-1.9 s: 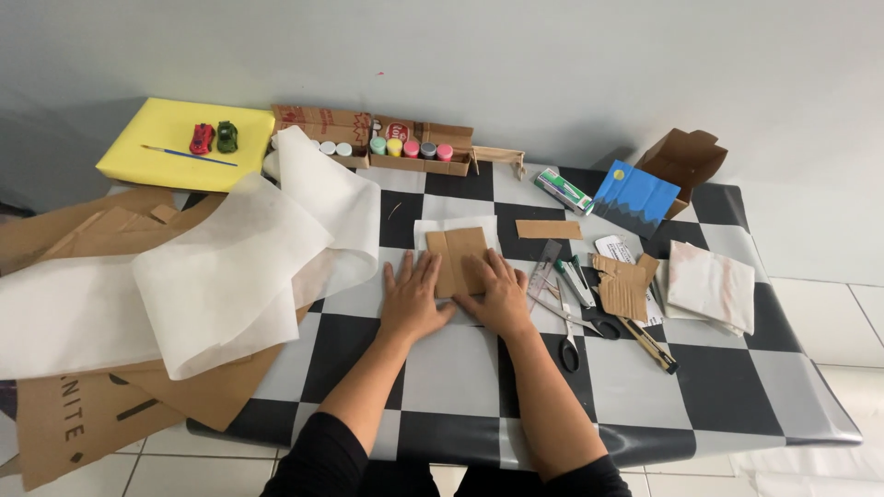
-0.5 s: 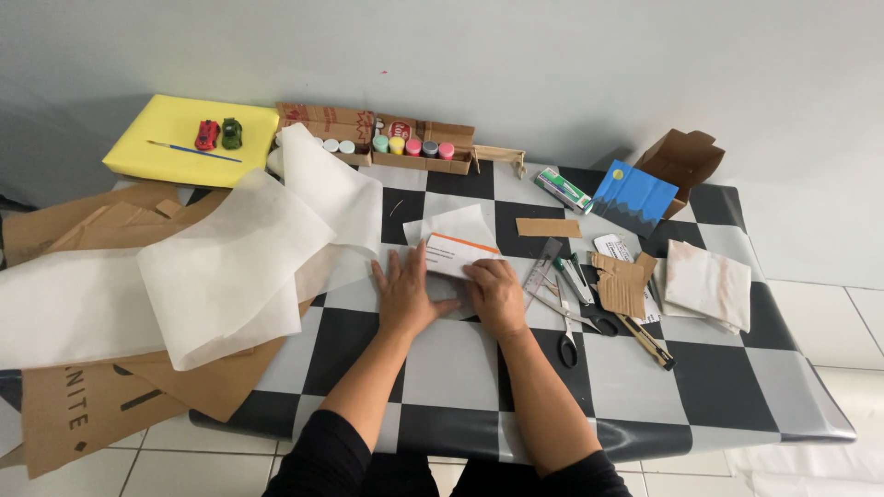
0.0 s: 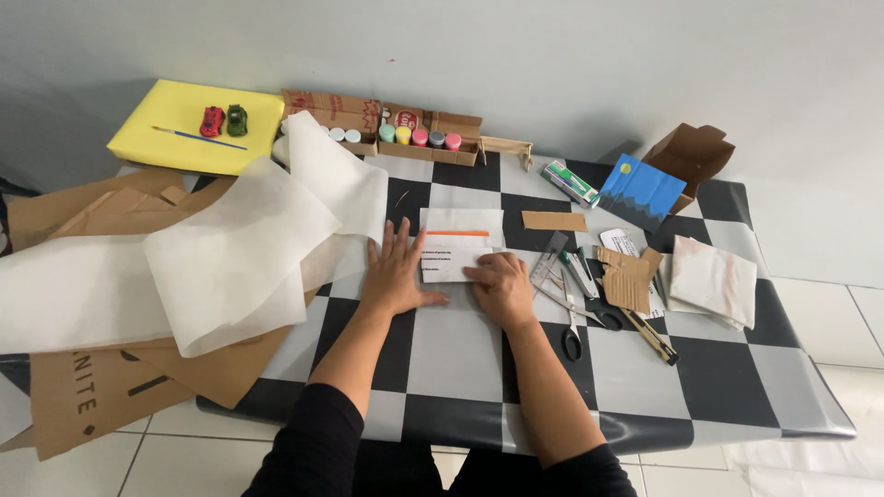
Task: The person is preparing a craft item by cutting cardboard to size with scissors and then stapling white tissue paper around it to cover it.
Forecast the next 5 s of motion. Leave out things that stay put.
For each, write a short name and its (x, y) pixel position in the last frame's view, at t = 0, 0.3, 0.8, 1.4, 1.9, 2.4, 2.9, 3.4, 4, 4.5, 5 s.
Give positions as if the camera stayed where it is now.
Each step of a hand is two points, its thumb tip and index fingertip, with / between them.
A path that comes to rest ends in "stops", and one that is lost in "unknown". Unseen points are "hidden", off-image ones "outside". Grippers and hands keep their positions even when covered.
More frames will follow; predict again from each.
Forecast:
cardboard square with white printed side and orange stripe: (457, 257) (459, 259) (465, 262) (464, 262) (463, 262) (462, 264) (461, 262) (460, 262) (446, 267) (443, 272) (455, 290)
small white tissue paper sheet: (460, 253) (463, 256) (465, 259) (464, 260) (463, 260) (461, 261) (460, 261) (458, 260) (442, 266) (441, 269) (457, 288)
left hand: (451, 304)/(423, 229) (447, 286)/(436, 251) (445, 287)/(439, 253) (441, 286)/(438, 254) (437, 286)/(441, 258) (435, 289)/(441, 261) (434, 289)/(441, 259) (435, 287)/(442, 258) (487, 289)/(442, 259) (468, 299)/(444, 260) (461, 324)/(475, 290)
right hand: (475, 281)/(465, 272) (511, 274)/(504, 256) (508, 270)/(505, 260) (508, 272)/(512, 259) (508, 270)/(512, 264) (499, 269)/(515, 248) (499, 268)/(498, 254) (498, 268)/(491, 258) (498, 327)/(489, 308) (500, 315)/(493, 312) (494, 283)/(488, 283)

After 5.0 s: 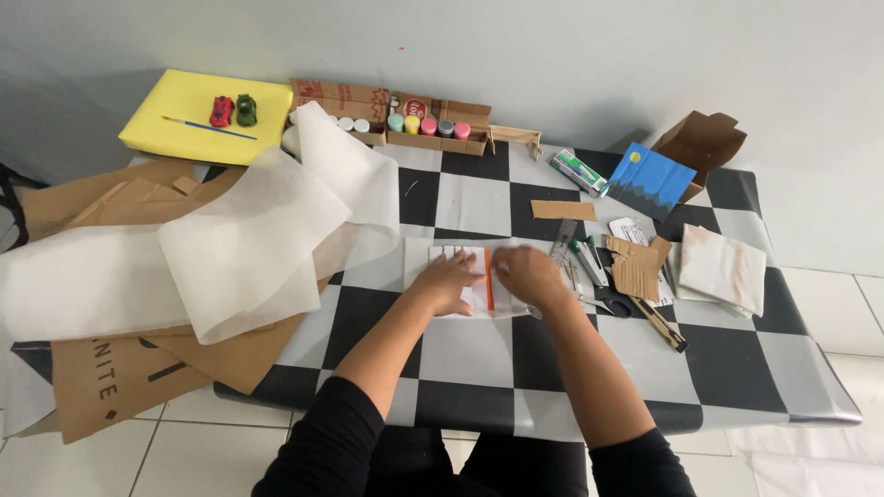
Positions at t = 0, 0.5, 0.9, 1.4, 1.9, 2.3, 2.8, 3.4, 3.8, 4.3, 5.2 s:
left hand: (471, 313)/(485, 279) (471, 321)/(491, 285) (474, 323)/(482, 288) (474, 321)/(477, 266) (471, 321)/(466, 298) (422, 247)/(433, 232) (426, 249)/(419, 257) (465, 323)/(476, 237) (466, 326)/(481, 241) (481, 278)/(496, 255) (465, 287)/(490, 262)
right hand: (504, 272)/(498, 272) (484, 255)/(476, 244) (486, 250)/(485, 257) (492, 258)/(484, 256) (473, 327)/(470, 249) (478, 324)/(467, 250) (475, 325)/(461, 254) (471, 324)/(460, 265) (471, 325)/(472, 261) (479, 328)/(486, 262) (515, 258)/(520, 255)

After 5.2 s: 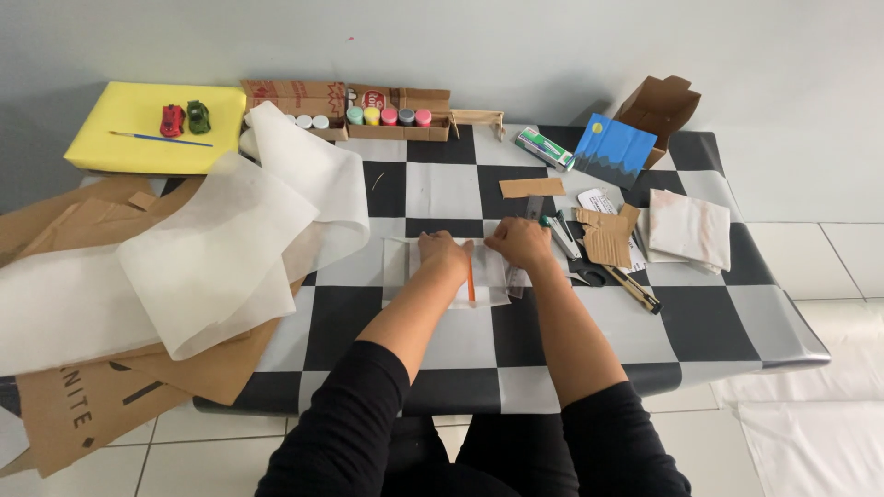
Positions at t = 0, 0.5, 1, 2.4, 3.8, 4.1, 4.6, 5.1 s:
clear plastic ruler: (532, 218) (532, 218) (532, 218) (532, 218) (515, 248) (504, 244) stops
left hand: (442, 273)/(466, 247) (441, 270)/(466, 247) (454, 256)/(472, 243) (458, 263)/(473, 250) (467, 300)/(476, 252) (463, 301)/(476, 252) (472, 305)/(473, 254) (473, 302)/(470, 253)
right hand: (489, 240)/(495, 237) (489, 250)/(487, 248) (475, 259)/(477, 257) (467, 304)/(481, 297) (501, 305)/(507, 305) (506, 303)/(515, 304) (483, 280)/(486, 276) (478, 279)/(481, 272)

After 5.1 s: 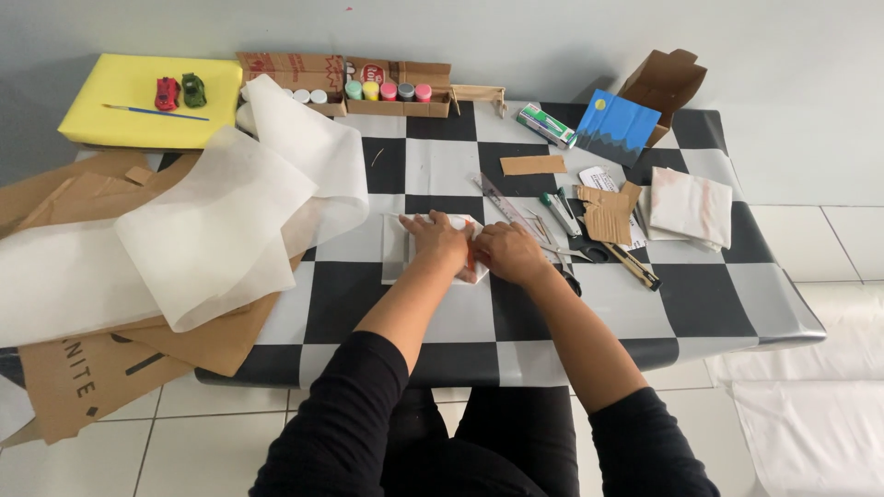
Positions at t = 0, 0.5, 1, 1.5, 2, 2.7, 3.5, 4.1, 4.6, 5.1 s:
left hand: (474, 277)/(471, 229) (462, 267)/(467, 236) (474, 274)/(471, 230) (470, 267)/(472, 228) (466, 250)/(476, 229) (455, 245)/(461, 226) (449, 251)/(453, 232) (448, 259)/(461, 251) (456, 260)/(454, 251) (446, 260)/(448, 249)
right hand: (478, 256)/(481, 249) (477, 258)/(484, 252) (491, 249)/(504, 240) (482, 249)/(499, 235) (482, 270)/(502, 248) (469, 267)/(469, 257) (482, 285)/(469, 255) (475, 286)/(456, 258) (474, 292)/(454, 280) (489, 236)/(472, 223)

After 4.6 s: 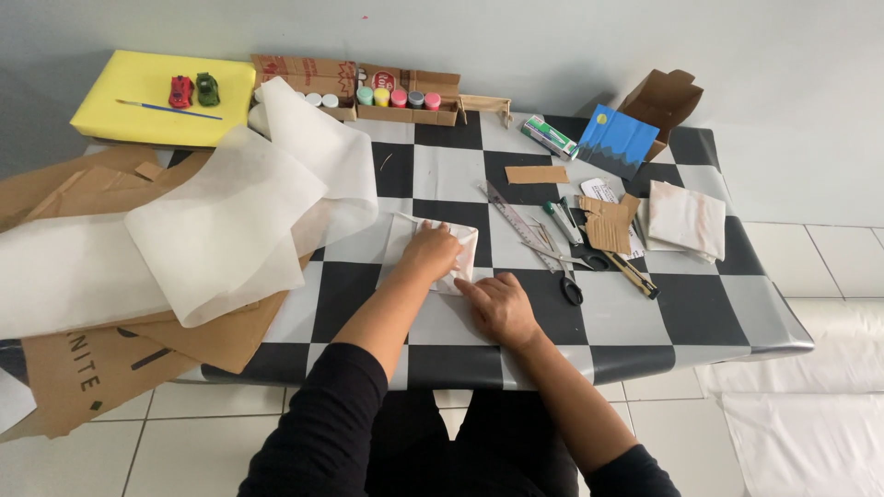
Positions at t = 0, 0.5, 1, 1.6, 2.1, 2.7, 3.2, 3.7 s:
cardboard square with white printed side and orange stripe: (442, 257) (442, 257) (440, 257) (426, 260) (424, 262) (422, 263) (435, 257) (450, 256)
small white tissue paper sheet: (432, 254) (432, 254) (430, 253) (412, 253) (411, 254) (411, 253) (426, 248) (449, 246)
left hand: (458, 264)/(457, 255) (449, 264)/(452, 253) (450, 261)/(463, 238) (429, 258)/(460, 242) (427, 264)/(465, 231) (418, 273)/(413, 275) (407, 302)/(407, 284) (430, 283)/(431, 264)
right hand: (478, 295)/(459, 283) (492, 241)/(476, 228) (489, 235)/(478, 222) (466, 267)/(467, 260) (460, 261)/(464, 249) (462, 266)/(464, 263) (475, 270)/(477, 270) (487, 273)/(494, 286)

